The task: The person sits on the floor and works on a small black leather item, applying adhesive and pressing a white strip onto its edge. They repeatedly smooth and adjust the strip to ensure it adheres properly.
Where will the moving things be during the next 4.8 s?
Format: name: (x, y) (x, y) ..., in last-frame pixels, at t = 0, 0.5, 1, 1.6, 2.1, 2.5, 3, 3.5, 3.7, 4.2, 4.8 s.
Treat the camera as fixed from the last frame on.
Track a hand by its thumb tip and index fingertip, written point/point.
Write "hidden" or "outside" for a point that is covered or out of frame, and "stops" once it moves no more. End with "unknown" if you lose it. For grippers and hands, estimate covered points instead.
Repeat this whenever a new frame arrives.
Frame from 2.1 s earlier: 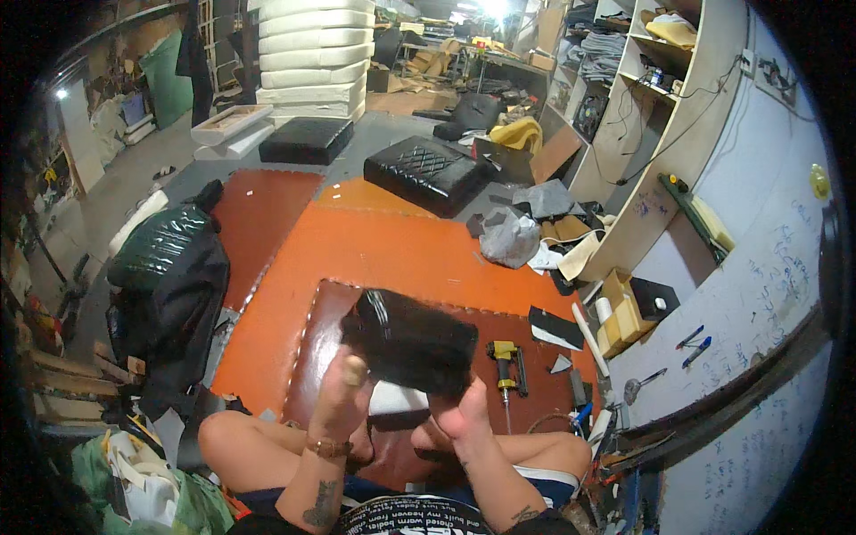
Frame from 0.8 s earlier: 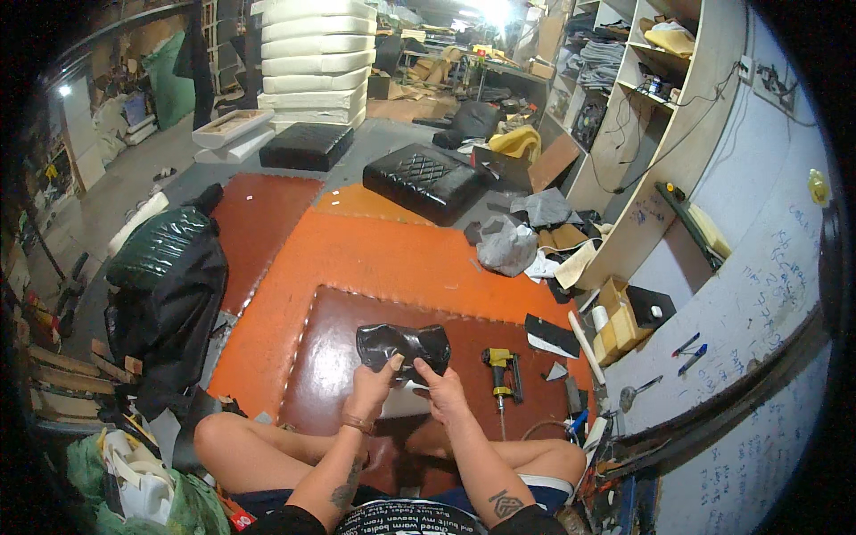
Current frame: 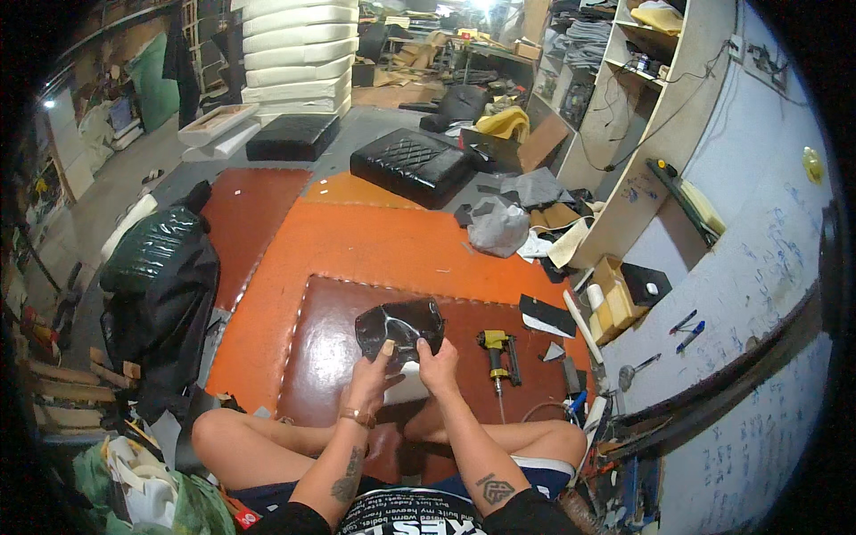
black leather cover with strap: (400, 329) (401, 335) (397, 335) (396, 337) (404, 338) (407, 337) (400, 339) (387, 346) stops
left hand: (390, 343)/(394, 348) (397, 347)/(391, 354) (391, 351)/(393, 352) (390, 347)/(391, 349) (413, 350)/(407, 357) (413, 348)/(406, 350) (404, 337)/(404, 344) (395, 349)/(389, 349) (397, 352)/(390, 352) (397, 354)/(392, 356) (392, 357)/(388, 362)
right hand: (419, 340)/(423, 340) (421, 346)/(420, 349) (411, 346)/(411, 351) (420, 350)/(417, 354) (421, 358)/(422, 367) (424, 358)/(423, 368) (426, 352)/(423, 361) (423, 355)/(418, 357) (422, 337)/(413, 351) (416, 364)/(417, 367) (420, 365)/(420, 364)

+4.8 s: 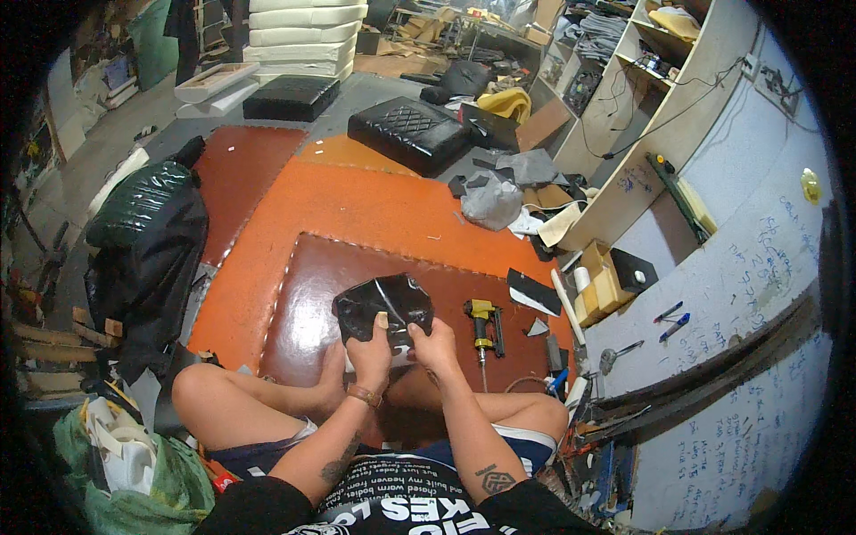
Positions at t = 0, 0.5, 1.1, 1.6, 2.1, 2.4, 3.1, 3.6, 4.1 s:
black leather cover with strap: (383, 306) (383, 306) (394, 301) (397, 294) (405, 323) (400, 285) (393, 291) (398, 294) (396, 304)
left hand: (383, 316)/(378, 321) (363, 309)/(370, 329) (400, 303)/(396, 311) (416, 315)/(400, 323) (410, 314)/(406, 328) (378, 283)/(381, 289) (388, 305)/(384, 300) (389, 310)/(390, 309) (409, 315)/(403, 314)
right hand: (410, 326)/(410, 325) (403, 325)/(410, 327) (412, 318)/(411, 319) (415, 323)/(420, 327) (409, 354)/(416, 348) (412, 323)/(412, 317) (403, 318)/(413, 316) (413, 317)/(419, 307) (411, 319)/(407, 317)

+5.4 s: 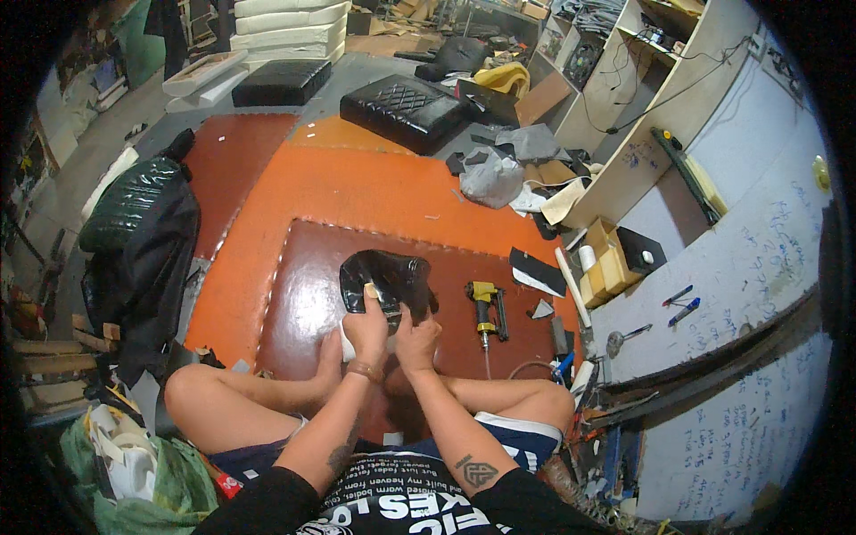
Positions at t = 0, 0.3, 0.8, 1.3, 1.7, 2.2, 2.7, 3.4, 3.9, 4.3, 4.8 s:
black leather cover with strap: (385, 282) (394, 276) (371, 298) stops
left hand: (367, 284)/(374, 309) (373, 276)/(379, 310) (329, 301)/(328, 316) (371, 322)/(396, 313) (347, 372)/(391, 362) (412, 389)/(407, 419) (418, 382)/(402, 405) (401, 386)/(391, 401) (383, 371)/(383, 388) (397, 372)/(411, 361) (405, 369)/(411, 349)
right hand: (402, 305)/(407, 307) (405, 308)/(407, 312) (385, 309)/(397, 310) (405, 350)/(418, 326) (372, 412)/(366, 400) (419, 431)/(423, 434) (424, 416)/(434, 410) (398, 432)/(413, 431) (391, 432)/(404, 428) (383, 397)/(373, 377) (380, 406)/(373, 403)

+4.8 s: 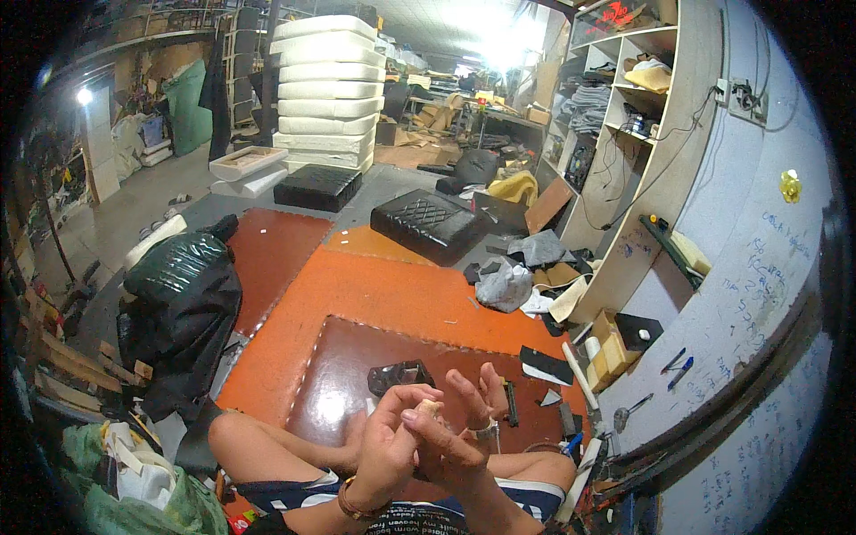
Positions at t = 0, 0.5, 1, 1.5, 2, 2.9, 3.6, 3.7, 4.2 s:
black leather cover with strap: (400, 377) (400, 377) (400, 377) (400, 377) (400, 377) (402, 386) (402, 388) (402, 388) (401, 396)
left hand: (425, 407)/(430, 396) (422, 408)/(436, 405) (427, 415)/(457, 417) (429, 412)/(461, 416) (445, 426)/(455, 416) (388, 389)/(388, 400) (397, 400)/(385, 404) stops
right hand: (406, 429)/(404, 418) (390, 446)/(395, 436) (407, 425)/(410, 416) (403, 434)/(403, 431) (404, 429)/(405, 420) (418, 393)/(416, 398) (409, 409)/(423, 408) (408, 410)/(423, 410) (407, 414)/(416, 417)

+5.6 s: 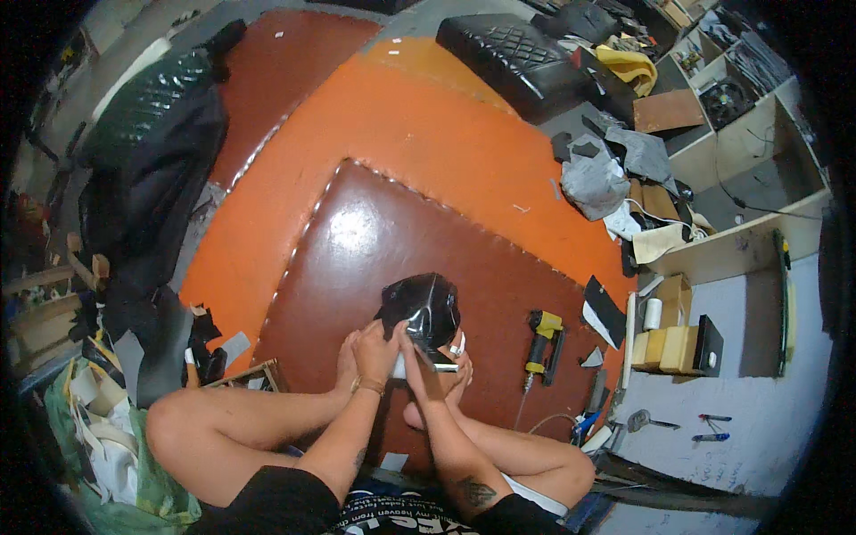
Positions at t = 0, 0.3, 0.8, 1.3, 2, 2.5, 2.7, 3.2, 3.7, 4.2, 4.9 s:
black leather cover with strap: (420, 309) (420, 309) (422, 309) (423, 310) (431, 253) (395, 323) (396, 344) (388, 353) (415, 275) (410, 283) (387, 287)
left hand: (405, 326)/(385, 340) (406, 324)/(387, 338) (407, 322)/(387, 335) (400, 318)/(381, 330) (31, 354)/(62, 343) (355, 317)/(340, 303) (362, 347)/(350, 319) (345, 360)/(355, 350) (373, 282)/(373, 267) (365, 279)/(369, 267) (376, 299)/(365, 246)
right hand: (405, 343)/(441, 331) (401, 343)/(437, 331) (428, 332)/(444, 339) (441, 350)/(455, 337) (426, 324)/(420, 306) (396, 402)/(395, 380) (429, 363)/(437, 345) (412, 399)/(407, 373) (426, 305)/(432, 285) (449, 305)/(450, 280) (414, 294)/(413, 276)

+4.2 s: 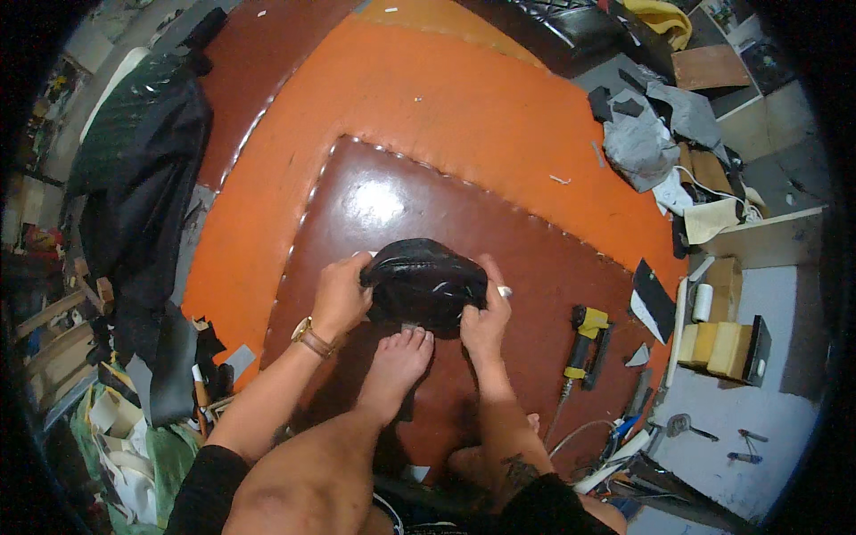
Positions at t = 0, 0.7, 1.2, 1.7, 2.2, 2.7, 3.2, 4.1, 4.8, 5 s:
black leather cover with strap: (423, 284) (392, 292) (383, 309) (384, 309) (382, 304) (381, 309) (378, 321) (387, 314) stops
white foam block: hidden hidden (451, 289) (455, 284) (461, 273) (459, 269) (454, 291) (445, 288) hidden hidden
left hand: (369, 280)/(372, 266) (379, 309)/(358, 247) (391, 294)/(393, 291) (367, 287)/(381, 272) (364, 285)/(378, 268) (412, 287)/(399, 258) (403, 298)/(390, 277) (378, 311)/(395, 277) (403, 284)/(402, 271) (410, 282)/(408, 265)
right hand: (474, 304)/(474, 273) (431, 291)/(428, 270) (406, 332)/(423, 324) (419, 326)/(432, 320) (411, 300)/(423, 287) (417, 290)/(426, 279) (411, 331)/(424, 325) (417, 322)/(428, 318) (432, 316)/(430, 312) (430, 310)/(426, 308)

